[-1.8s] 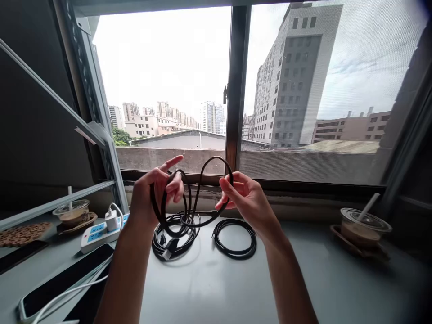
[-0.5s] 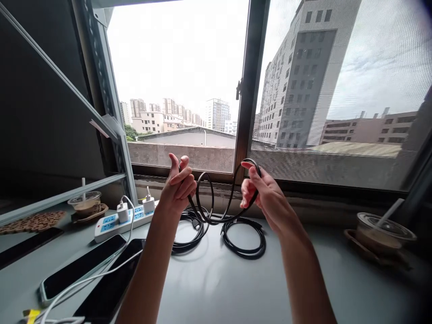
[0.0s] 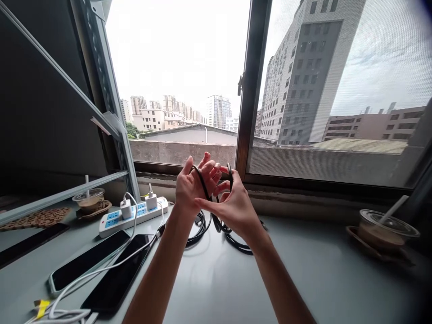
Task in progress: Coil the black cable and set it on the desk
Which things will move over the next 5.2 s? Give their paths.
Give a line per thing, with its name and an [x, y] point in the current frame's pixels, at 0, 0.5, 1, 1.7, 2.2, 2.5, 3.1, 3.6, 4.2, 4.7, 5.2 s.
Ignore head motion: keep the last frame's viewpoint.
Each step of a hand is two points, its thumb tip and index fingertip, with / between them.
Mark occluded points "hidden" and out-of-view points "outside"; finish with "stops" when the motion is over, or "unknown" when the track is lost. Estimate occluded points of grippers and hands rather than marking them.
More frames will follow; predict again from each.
black HDMI cable: [215, 193] [215, 196] [215, 193] [212, 194] [211, 195] [215, 197] [237, 201] [244, 199] [246, 206] [227, 194] [244, 189]
left hand: [192, 157]/[210, 154] [198, 159]/[211, 151] [197, 158]/[213, 150] [211, 156]/[216, 157] [207, 156]/[215, 157] [206, 156]/[216, 157] [140, 156]/[153, 166] [78, 178]/[131, 176] [93, 164]/[125, 175] [146, 145]/[162, 193] [192, 187]/[211, 233]

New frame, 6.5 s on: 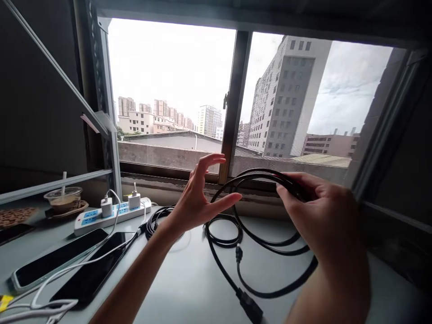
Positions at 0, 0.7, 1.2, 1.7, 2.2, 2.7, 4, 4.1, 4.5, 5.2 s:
black HDMI cable: [262, 232] [236, 207] [233, 197] [238, 215] [245, 198] [242, 189] [236, 197] [234, 196] [227, 209] [243, 193]
left hand: [238, 196]/[227, 160] [224, 181]/[218, 200] [220, 179]/[211, 196] unknown
right hand: [273, 184]/[271, 180] [247, 174]/[246, 169] [243, 173]/[241, 172] [224, 179]/[220, 175] [255, 177]/[257, 161] [255, 172]/[264, 154] [247, 182]/[263, 145] [245, 179]/[252, 151] [240, 187]/[248, 197] [276, 163]/[276, 189]

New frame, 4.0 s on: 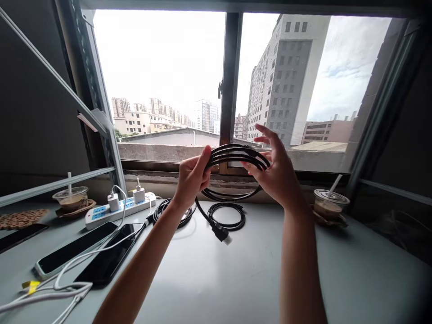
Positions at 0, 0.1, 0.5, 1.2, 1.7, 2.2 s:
black HDMI cable: [233, 176] [231, 175] [225, 185] [239, 171] [221, 185] [225, 209]
left hand: [212, 149]/[205, 177] [219, 159]/[202, 181] [212, 181]/[199, 180] [220, 158]/[218, 173] [210, 171]/[207, 182] [212, 208]/[211, 204]
right hand: [243, 162]/[256, 125] [241, 160]/[245, 132] [236, 165]/[245, 176] [266, 136]/[269, 162] [235, 182]/[235, 167] [235, 206]/[235, 201]

